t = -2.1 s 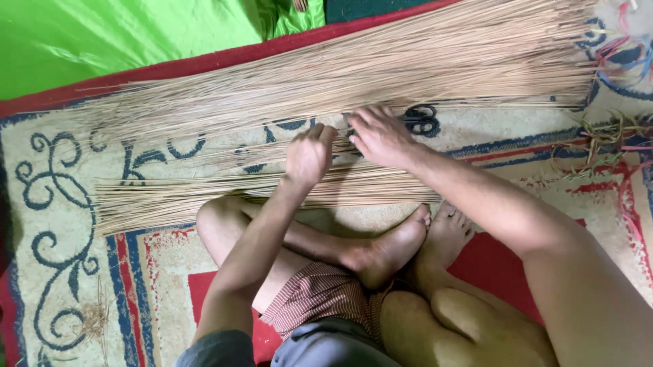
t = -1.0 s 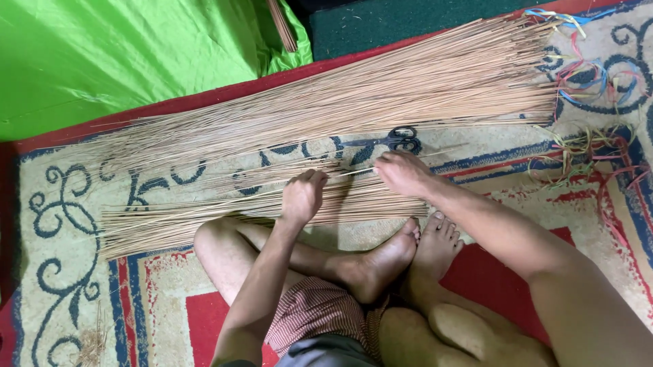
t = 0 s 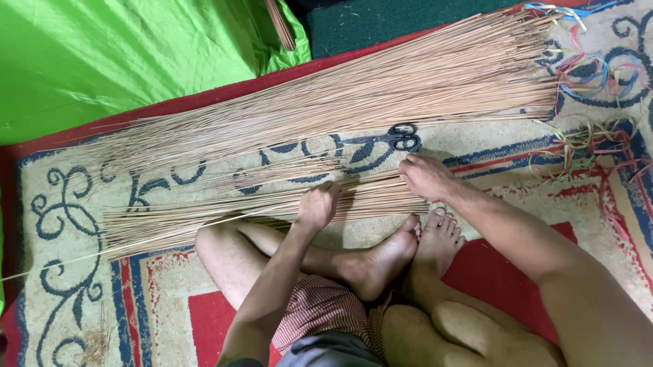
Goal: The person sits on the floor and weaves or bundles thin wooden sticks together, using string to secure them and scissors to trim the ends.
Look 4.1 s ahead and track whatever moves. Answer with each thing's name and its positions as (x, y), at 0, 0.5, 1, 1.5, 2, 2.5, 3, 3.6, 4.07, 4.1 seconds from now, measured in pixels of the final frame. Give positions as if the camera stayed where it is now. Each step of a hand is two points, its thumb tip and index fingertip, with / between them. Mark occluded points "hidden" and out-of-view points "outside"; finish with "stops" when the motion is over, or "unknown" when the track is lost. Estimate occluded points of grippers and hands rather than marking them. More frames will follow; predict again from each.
thin wooden stick: (209, 224) hidden hidden hidden hidden (252, 192) (259, 216) (221, 221) (249, 188) (251, 187)
left hand: (340, 193)/(338, 193) (345, 199)/(344, 195) (334, 203)/(342, 199) (335, 203)/(344, 197) (337, 201)/(341, 191) (323, 160)/(325, 159) (326, 167)/(333, 172) (328, 178)/(332, 183) (324, 178)/(324, 178) (320, 178)/(320, 178)
right hand: (406, 176)/(406, 173) (405, 185)/(406, 184) (407, 187)/(407, 184) (413, 186)/(413, 186) (410, 183)/(409, 184) (394, 126)/(395, 116) (393, 110)/(400, 91) (371, 147)/(369, 122) (393, 166)/(388, 168) (395, 165)/(392, 166)

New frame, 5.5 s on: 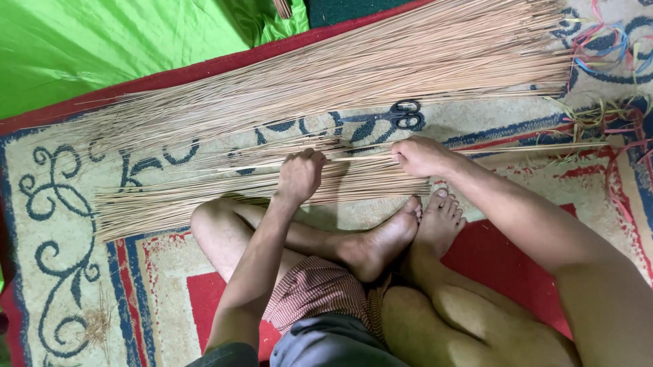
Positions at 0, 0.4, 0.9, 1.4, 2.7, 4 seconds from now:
thin wooden stick: (418, 154) (469, 172) (491, 195) (401, 186) (373, 188) (377, 196)
black-handled scissors: (388, 116) (388, 116) (388, 116) (388, 116) (388, 116) (278, 134)
left hand: (323, 162)/(320, 163) (353, 172)/(350, 173) (347, 171)/(348, 171) (333, 153)/(330, 145) (323, 155)/(316, 140) (342, 164)/(337, 148)
right hand: (400, 160)/(401, 166) (374, 173)/(373, 180) (380, 178)/(376, 183) (380, 172)/(374, 170) (437, 127)/(437, 115) (356, 145)/(369, 129)

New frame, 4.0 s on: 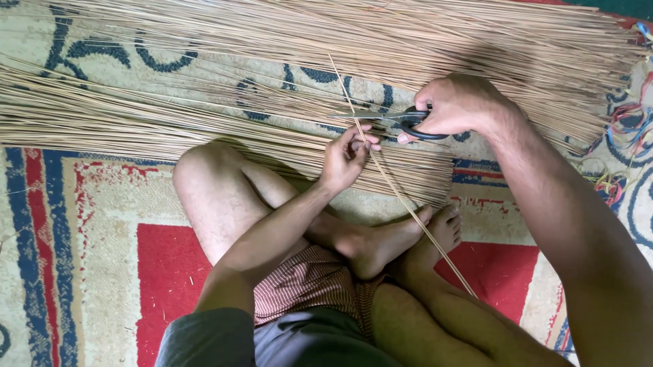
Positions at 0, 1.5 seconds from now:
thin wooden stick: (398, 194) (418, 214)
black-handled scissors: (398, 119) (420, 101)
right hand: (413, 140)/(428, 127) (430, 122)/(453, 115)

